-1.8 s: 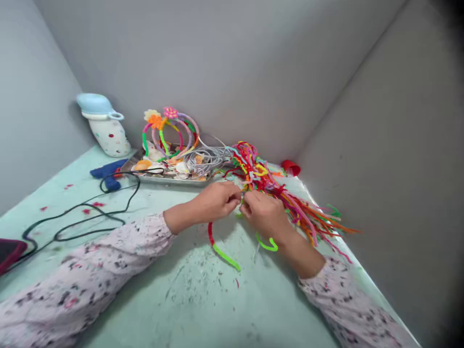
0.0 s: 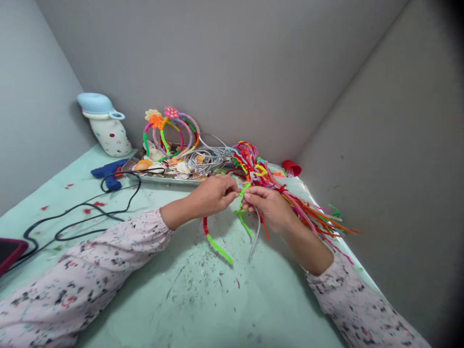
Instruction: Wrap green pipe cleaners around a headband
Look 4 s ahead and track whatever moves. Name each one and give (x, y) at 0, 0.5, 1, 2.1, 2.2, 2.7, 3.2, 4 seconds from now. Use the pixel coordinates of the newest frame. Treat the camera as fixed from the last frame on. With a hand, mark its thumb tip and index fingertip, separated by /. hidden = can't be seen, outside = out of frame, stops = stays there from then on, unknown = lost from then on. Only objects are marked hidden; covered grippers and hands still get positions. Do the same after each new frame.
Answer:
partly wrapped headband: (206, 228) (205, 228) (209, 227) (209, 219) (213, 208) (223, 195) (224, 193) (217, 188)
green pipe cleaner: (241, 213) (249, 187) (248, 184) (249, 189) (251, 188) (251, 186) (250, 192) (286, 168)
left hand: (236, 194)/(237, 197) (235, 195)/(236, 200) (235, 195)/(239, 195) (236, 194)/(237, 201) (231, 185)/(236, 190) (239, 199)/(237, 202) (233, 202)/(234, 205) (231, 202)/(232, 205)
right hand: (244, 196)/(242, 197) (244, 200)/(241, 201) (244, 198)/(242, 194) (243, 201)/(241, 203) (245, 199)/(244, 198) (242, 200)/(241, 199) (241, 204)/(240, 201) (259, 188)/(253, 174)

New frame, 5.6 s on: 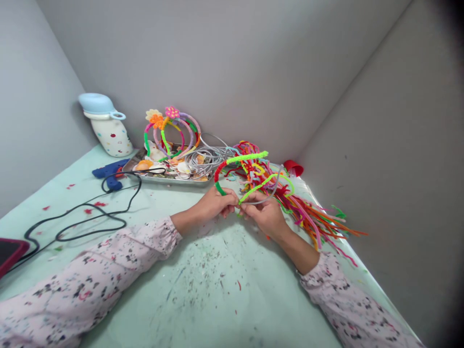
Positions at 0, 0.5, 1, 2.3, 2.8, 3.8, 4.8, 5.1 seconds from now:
green pipe cleaner: (267, 180) (269, 186) (268, 188) (265, 205) (266, 209) (262, 208) (263, 215) (262, 251)
left hand: (236, 203)/(235, 208) (236, 202)/(236, 206) (238, 192)/(232, 204) (237, 199)/(232, 208) stops

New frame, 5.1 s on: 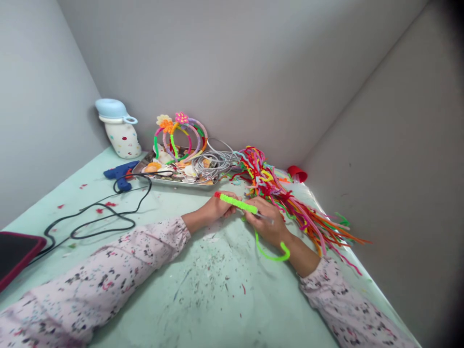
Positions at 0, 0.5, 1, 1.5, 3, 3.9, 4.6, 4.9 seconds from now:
green pipe cleaner: (267, 255) (263, 256) (260, 259) (271, 248) (259, 242) (271, 250) (271, 251) (249, 199)

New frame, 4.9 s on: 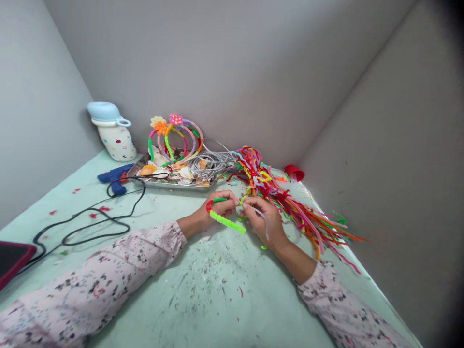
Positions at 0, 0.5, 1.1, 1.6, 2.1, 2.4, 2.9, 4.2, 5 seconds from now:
partly wrapped headband: (216, 201) (217, 201) (218, 197) (217, 196) (216, 196) (217, 196) (216, 193) (216, 192) (210, 181)
green pipe cleaner: (244, 200) (246, 197) (245, 199) (245, 198) (244, 198) (245, 199) (245, 198) (246, 197) (247, 189)
left hand: (236, 204)/(236, 207) (238, 204)/(236, 207) (237, 206)/(233, 211) (237, 206)/(234, 210) (236, 207)/(233, 212) (236, 208)/(234, 212) (236, 207)/(233, 210) (237, 205)/(233, 207) (226, 200)/(231, 201)
right hand: (244, 206)/(243, 206) (245, 206)/(247, 203) (245, 205)/(250, 205) (245, 207)/(246, 207) (243, 210)/(244, 206) (243, 209)/(246, 205) (243, 211)/(246, 206) (244, 209)/(246, 198) (253, 207)/(256, 188)

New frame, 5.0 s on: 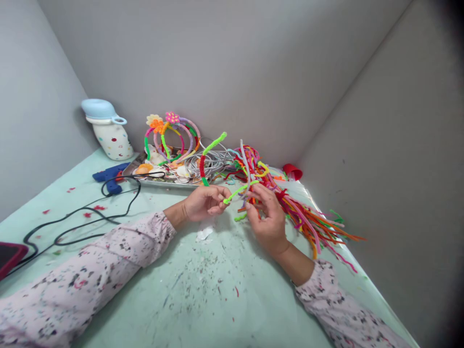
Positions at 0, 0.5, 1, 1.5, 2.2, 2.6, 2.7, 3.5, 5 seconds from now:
partly wrapped headband: (205, 181) (209, 186) (213, 191) (197, 178) (212, 192) (215, 195) (215, 195) (221, 193) (220, 190)
green pipe cleaner: (243, 189) (248, 193) (250, 197) (270, 169) (264, 196) (263, 193) (263, 192) (270, 195) (262, 195)
bundle of colorful pipe cleaners: (288, 201) (288, 201) (291, 199) (299, 196) (289, 203) stops
left hand: (221, 200)/(227, 201) (226, 206)/(233, 204) (223, 215)/(229, 218) (216, 194)/(221, 191) (232, 209)/(235, 206) (238, 212)/(238, 210) (239, 212)/(238, 210) (238, 210)/(238, 211) (241, 205)/(237, 203)
right hand: (249, 206)/(252, 187) (246, 210)/(250, 186) (257, 196)/(252, 186) (270, 190)/(264, 182) (238, 212)/(240, 206) (242, 209)/(242, 207) (242, 209)/(243, 208) (244, 209)/(244, 210) (247, 202)/(244, 206)

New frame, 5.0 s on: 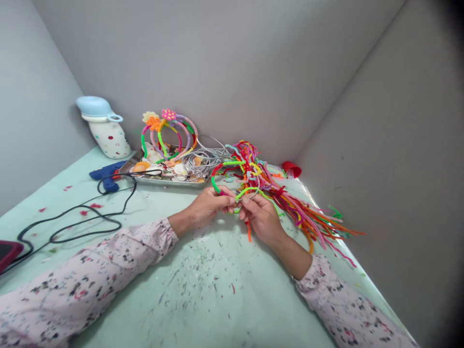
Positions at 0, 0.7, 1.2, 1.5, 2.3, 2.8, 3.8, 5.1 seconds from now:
partly wrapped headband: (216, 187) (225, 179) (225, 186) (223, 185) (217, 183) stops
green pipe cleaner: (258, 191) (270, 189) (273, 188) (271, 189) (255, 178) (272, 209) (269, 181) (271, 195)
left hand: (236, 201)/(233, 200) (236, 199)/(240, 192) (243, 207)/(243, 208) (243, 210)/(244, 210) (235, 208)/(240, 211) (236, 206)/(240, 208) (239, 203)/(240, 202) (237, 202)/(242, 201)
right hand: (243, 199)/(241, 203) (247, 196)/(245, 196) (254, 194)/(252, 195) (253, 197)/(251, 196) (248, 194)/(262, 176) (255, 206)/(252, 193) (246, 204)/(241, 200) (248, 202)/(245, 199)

